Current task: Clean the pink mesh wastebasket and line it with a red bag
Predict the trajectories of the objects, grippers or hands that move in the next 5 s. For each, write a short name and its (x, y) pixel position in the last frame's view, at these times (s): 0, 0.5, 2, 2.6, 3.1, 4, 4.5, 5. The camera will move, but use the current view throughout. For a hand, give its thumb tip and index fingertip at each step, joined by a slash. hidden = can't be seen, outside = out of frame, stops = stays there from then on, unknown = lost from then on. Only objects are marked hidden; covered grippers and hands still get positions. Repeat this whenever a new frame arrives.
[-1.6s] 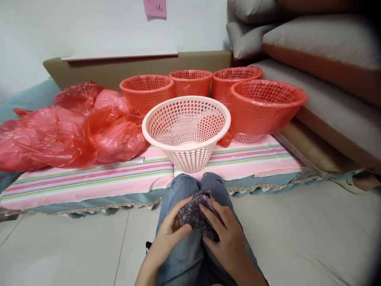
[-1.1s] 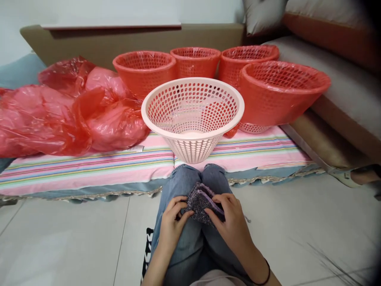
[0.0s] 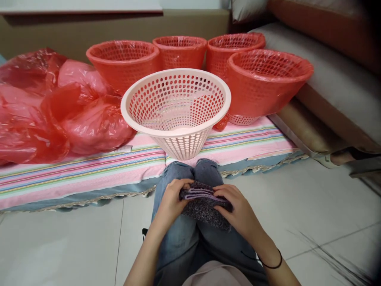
gray cleaning cloth with purple trim: (206, 205) (200, 229) (205, 209) (202, 209) (215, 203) (243, 175) (204, 186) (197, 194)
left hand: (189, 194)/(195, 184) (183, 253)/(184, 259) (186, 197)/(189, 195) (183, 190)/(190, 191) (177, 194)/(182, 175) (206, 172)/(205, 147) (196, 178)/(190, 158) (195, 181)/(189, 163)
right hand: (218, 203)/(213, 197) (222, 245)/(205, 228) (221, 208)/(223, 195) (198, 222)/(191, 205) (216, 198)/(202, 190) (275, 160)/(228, 146) (227, 170)/(217, 155) (229, 174)/(235, 147)

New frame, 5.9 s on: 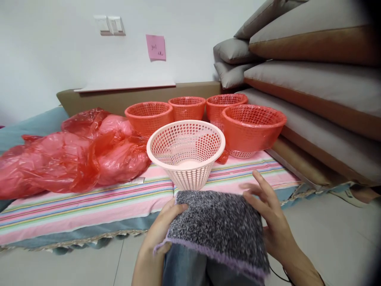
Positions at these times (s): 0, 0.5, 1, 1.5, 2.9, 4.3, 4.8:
pink mesh wastebasket: (187, 153) (187, 153) (194, 157) (196, 157) (194, 155) (192, 150) (191, 147)
gray cleaning cloth with purple trim: (217, 232) (250, 205) (282, 179) (221, 196) (224, 173) (230, 179) (227, 176)
left hand: (190, 204)/(192, 198) (190, 184)/(191, 180) (211, 193)/(201, 197) (210, 199)/(202, 202) (192, 192)/(185, 196) (213, 180)/(215, 168) (209, 178)/(213, 167)

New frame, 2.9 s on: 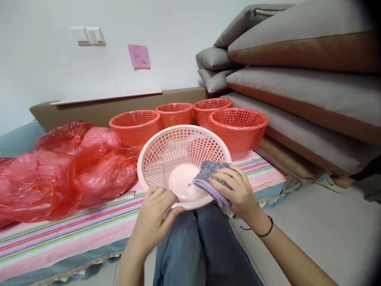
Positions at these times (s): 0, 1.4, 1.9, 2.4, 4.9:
pink mesh wastebasket: (183, 165) (180, 159) (179, 155) (180, 156) (177, 157)
gray cleaning cloth with purple trim: (214, 181) (221, 187) (218, 184) (213, 185) (205, 181)
left hand: (184, 206)/(177, 211) (204, 191)/(205, 177) (200, 188)/(203, 175) (201, 189)/(204, 174) unknown

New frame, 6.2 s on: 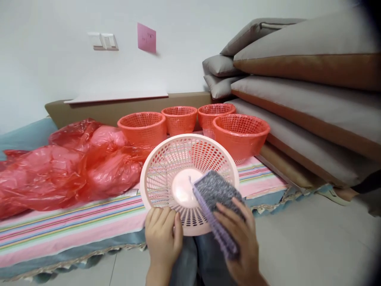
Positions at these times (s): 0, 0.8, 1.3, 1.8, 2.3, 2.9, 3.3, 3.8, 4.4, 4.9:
pink mesh wastebasket: (189, 183) (190, 173) (180, 178) (176, 173) (184, 180) (178, 173) (173, 169) (174, 167) (177, 172) (180, 172)
gray cleaning cloth with purple trim: (218, 207) (221, 191) (210, 207) (187, 221) (215, 199) (210, 198) (213, 182) (205, 190) (205, 193) (210, 197)
left hand: (175, 214)/(177, 226) (173, 196)/(153, 186) (155, 192)/(143, 179) (146, 187)/(126, 174) (150, 181)/(138, 165) (144, 178)/(136, 163) (142, 174)/(139, 165) (192, 196)/(194, 196) (194, 206)/(197, 209) (181, 219)/(191, 207)
right hand: (226, 233)/(214, 214) (225, 212)/(217, 195) (222, 223)/(208, 206) (200, 247)/(184, 227) (221, 214)/(212, 199) (220, 220)/(207, 206) (220, 203)/(210, 189) (208, 215)/(201, 208) (203, 213)/(194, 192) (201, 211)/(201, 190)

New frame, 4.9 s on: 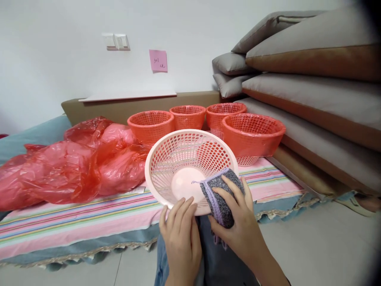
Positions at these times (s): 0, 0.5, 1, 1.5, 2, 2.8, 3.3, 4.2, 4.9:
pink mesh wastebasket: (190, 171) (193, 170) (195, 166) (194, 173) (194, 170) (198, 166) (201, 165) (196, 173) (196, 173)
gray cleaning cloth with purple trim: (223, 198) (228, 191) (216, 206) (239, 185) (226, 195) (218, 199) (235, 182) (231, 196) (239, 183)
left hand: (192, 219)/(202, 207) (196, 214)/(200, 207) (192, 210)/(196, 205) (170, 203)/(177, 208) (172, 197)/(178, 205) (187, 197)/(193, 198) (174, 179)/(174, 171) (201, 214)/(179, 210) (187, 197)/(185, 206)
right hand: (213, 212)/(213, 190) (228, 205)/(219, 184) (216, 217)/(205, 200) (234, 197)/(228, 183) (224, 204)/(214, 191) (215, 207)/(206, 192) (231, 193)/(224, 176) (227, 206)/(216, 191) (238, 194)/(227, 180)

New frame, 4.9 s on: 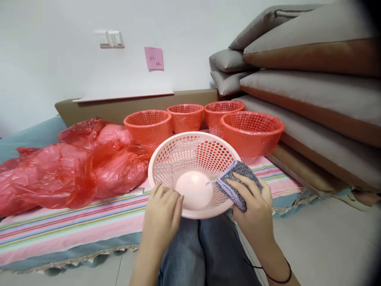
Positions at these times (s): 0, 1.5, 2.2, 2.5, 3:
gray cleaning cloth with purple trim: (238, 184) (237, 178) (237, 191) (221, 207) (236, 181)
left hand: (185, 200)/(184, 210) (170, 202)/(171, 218) (216, 217)/(204, 209) (203, 228)/(186, 223) (182, 209)/(175, 218)
right hand: (237, 195)/(226, 181) (235, 191)/(228, 178) (231, 202)/(224, 189) (219, 218)/(208, 206) (233, 192)/(227, 180)

